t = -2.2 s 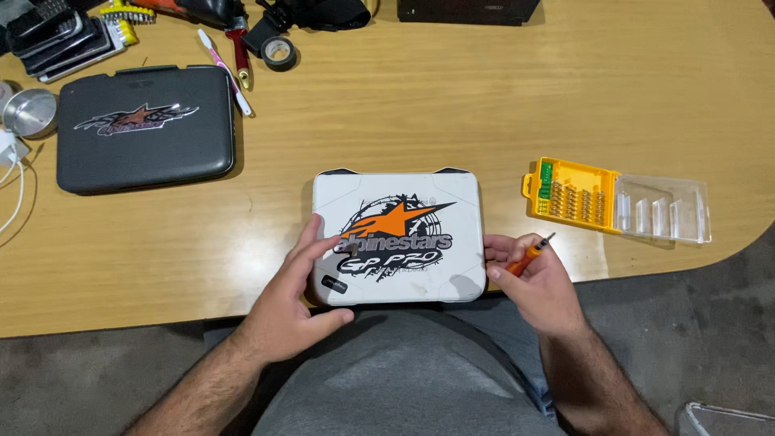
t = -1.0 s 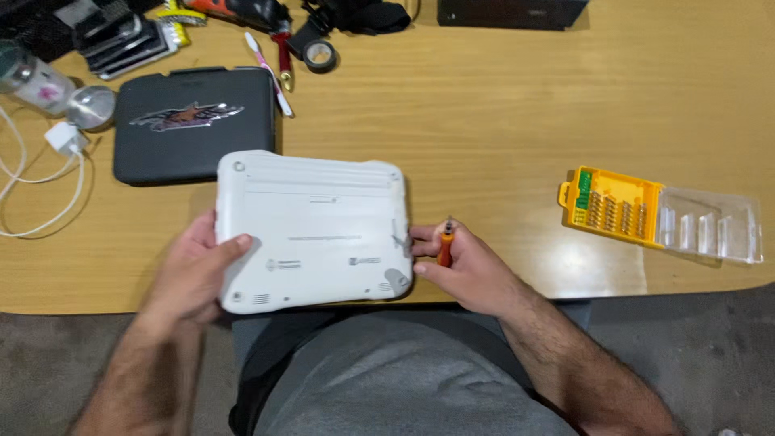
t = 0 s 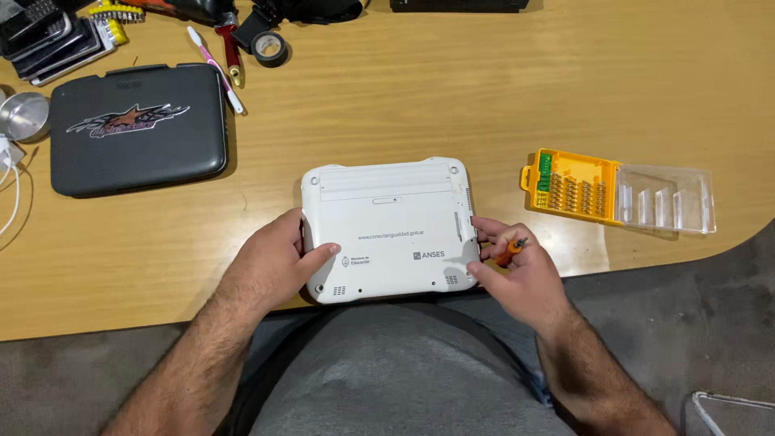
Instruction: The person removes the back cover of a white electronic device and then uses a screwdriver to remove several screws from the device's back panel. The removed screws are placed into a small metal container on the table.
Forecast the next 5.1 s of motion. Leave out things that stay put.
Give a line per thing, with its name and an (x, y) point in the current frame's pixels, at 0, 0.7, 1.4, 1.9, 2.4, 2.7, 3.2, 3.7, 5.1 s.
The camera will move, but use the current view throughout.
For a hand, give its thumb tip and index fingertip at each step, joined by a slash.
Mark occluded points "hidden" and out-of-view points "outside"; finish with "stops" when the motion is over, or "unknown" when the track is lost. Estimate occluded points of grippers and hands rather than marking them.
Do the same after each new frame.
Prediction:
long white and black battery pack: (385, 178) (383, 177) (382, 180) (391, 179) (387, 180) (386, 179) (384, 180) (387, 180) (162, 174)
red-orange screwdriver: (511, 251) (596, 201) (529, 211) (534, 222) stops
yellow bit case with clear lid: (618, 194) (623, 177) (596, 168) stops
left hand: (332, 246)/(309, 242) (321, 250)/(303, 210) (329, 220)/(319, 188) (370, 197)/(375, 174) (375, 200)/(375, 171) (380, 200)/(374, 170) (380, 198)/(373, 166) (362, 201)/(368, 181) (196, 223)/(147, 189)
right hand: (469, 264)/(498, 253) (571, 198)/(594, 194) (525, 215)/(531, 202) (418, 216)/(432, 175) (394, 202)/(404, 164) (401, 199)/(401, 164) (399, 199)/(401, 164) (405, 197)/(401, 166) (421, 180)/(424, 169)

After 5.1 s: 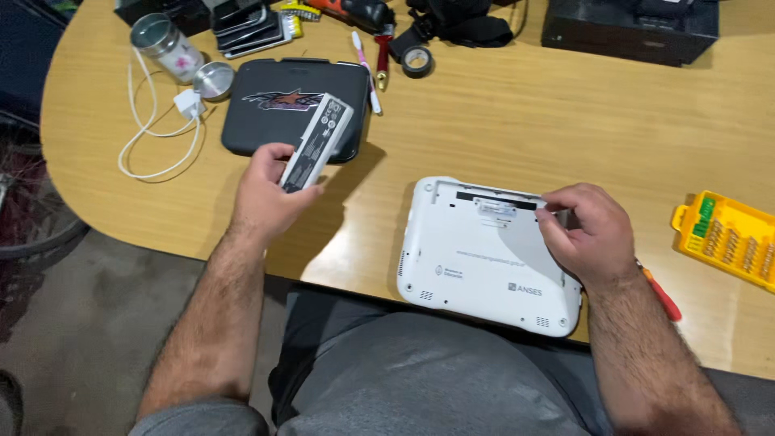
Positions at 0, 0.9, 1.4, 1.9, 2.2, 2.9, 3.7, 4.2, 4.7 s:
long white and black battery pack: (315, 145) (326, 94) (324, 108) (327, 94) (330, 91) (337, 87) stops
red-orange screwdriver: (656, 288) (656, 288) (656, 288) (656, 288) (656, 288) (675, 291) (698, 294) (612, 330) (573, 324)
left hand: (327, 193)/(297, 155) (329, 118)/(305, 108) (338, 168)/(296, 124) (339, 150)/(301, 109) (337, 153)/(311, 104) (361, 146)/(348, 96) (470, 197)/(482, 183) (466, 183)/(473, 180) (464, 188)/(470, 184)
right hand: (538, 209)/(545, 198) (543, 204)/(544, 202) (543, 206)/(544, 203) (546, 204)/(548, 202) (547, 204)/(548, 202) (649, 247)/(655, 228) (685, 295)/(731, 297) (604, 344)/(643, 320) (581, 338)/(588, 328)

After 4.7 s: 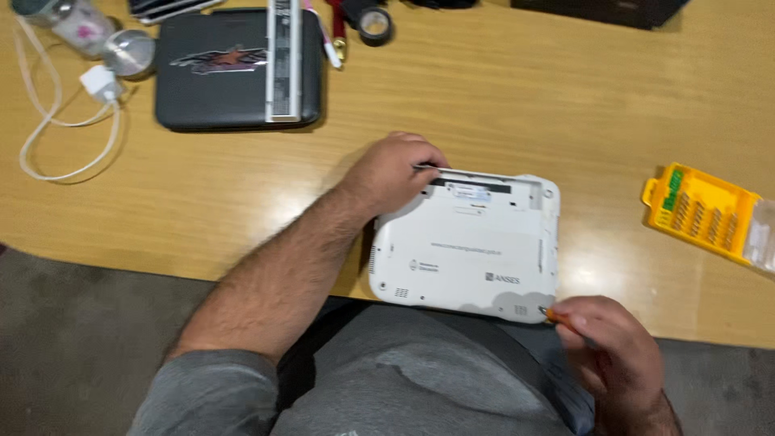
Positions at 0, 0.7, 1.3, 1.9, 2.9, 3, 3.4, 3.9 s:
red-orange screwdriver: (556, 316) (562, 320) (567, 321) (572, 318) (574, 313) (583, 314) (573, 311) (585, 306)
small round metal container: (130, 55) (132, 35) (133, 24) (472, 135) (404, 118) stops
left hand: (439, 172)/(446, 167) (153, 55)/(169, 27) (145, 48)/(138, 45) (428, 144)/(436, 150) (466, 231)/(482, 211) (485, 257)/(507, 236) (520, 298)/(530, 286) (522, 290)/(531, 281)
right hand: (564, 329)/(572, 321) (578, 340)/(575, 321) (577, 343)/(583, 323) (583, 337)/(576, 327) (611, 336)/(588, 320) (579, 345)/(586, 325) (572, 327)/(580, 314) (601, 313)/(589, 294)

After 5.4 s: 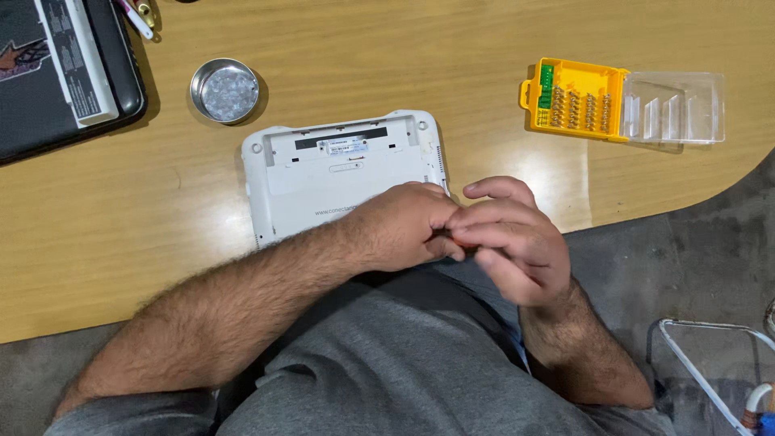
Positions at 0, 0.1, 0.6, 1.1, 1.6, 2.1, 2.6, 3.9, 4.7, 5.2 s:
red-orange screwdriver: (464, 242) (460, 242) (463, 248) (456, 241) (467, 247) (481, 243) (482, 238) (500, 223) (415, 259) (400, 258)
left hand: (466, 252)/(457, 243) (471, 259)/(455, 238) (465, 260)/(455, 239) (464, 259)/(450, 246) (465, 252)/(454, 241) (419, 201)/(411, 187) (411, 224)/(416, 210) (211, 84)/(225, 73) (287, 252)/(286, 240) (293, 252)/(291, 241)
right hand: (468, 254)/(454, 235) (459, 258)/(457, 234) (467, 255)/(448, 235) (467, 253)/(453, 247) (477, 242)/(457, 238) (483, 242)/(484, 225) (495, 245)/(503, 229) (528, 225)/(545, 208) (423, 276)/(425, 260) (413, 282)/(405, 271)

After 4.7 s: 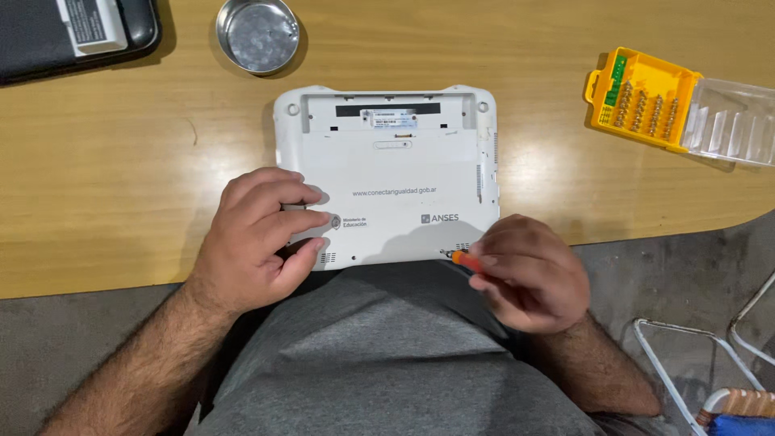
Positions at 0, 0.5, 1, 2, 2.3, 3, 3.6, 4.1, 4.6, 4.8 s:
red-orange screwdriver: (469, 260) (457, 258) (460, 276) (467, 310) (468, 273) (462, 269) stops
left hand: (322, 234)/(323, 221) (327, 233)/(327, 221) (332, 240)/(328, 223) (355, 294)/(348, 258) (349, 283)/(333, 225) (373, 279)/(370, 242) (478, 277)/(457, 259) (477, 268)/(463, 261) (472, 268)/(455, 262) (486, 276)/(452, 257)
right hand: (474, 279)/(482, 263) (468, 287)/(461, 273) (477, 274)/(446, 280) (488, 318)/(465, 328) (484, 311)/(467, 299) (469, 288)/(467, 276) (476, 304)/(468, 287) (474, 302)/(461, 291) (481, 298)/(455, 283) (469, 295)/(464, 283)

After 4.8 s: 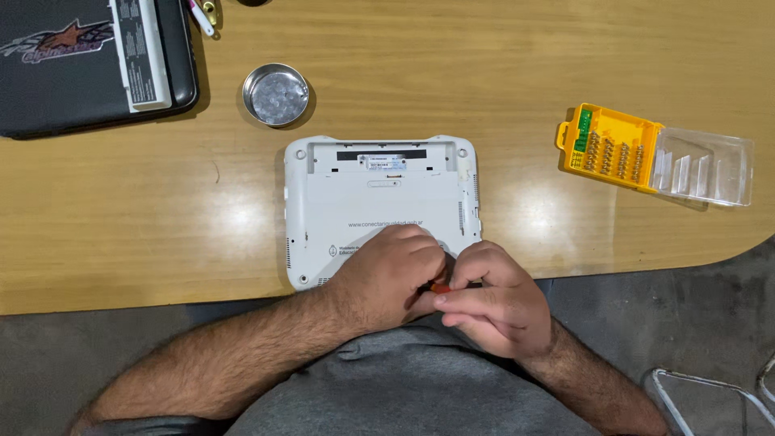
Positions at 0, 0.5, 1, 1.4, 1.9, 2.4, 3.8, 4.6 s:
red-orange screwdriver: (441, 288) (443, 286) (445, 282) (443, 285) (434, 280) (454, 279) (478, 274) (414, 284)
left hand: (460, 299)/(432, 283) (461, 301)/(442, 278) (394, 262)/(389, 260) (391, 259)/(389, 258) (392, 261)/(389, 260) (393, 273)/(397, 264) (292, 121)/(291, 114) (324, 273)/(326, 259)
right hand: (444, 315)/(438, 303) (448, 311)/(449, 295) (470, 293)/(453, 296) (451, 303)/(444, 303) (453, 289)/(439, 281) (461, 288)/(455, 288) (502, 280)/(514, 276) (426, 291)/(436, 275)

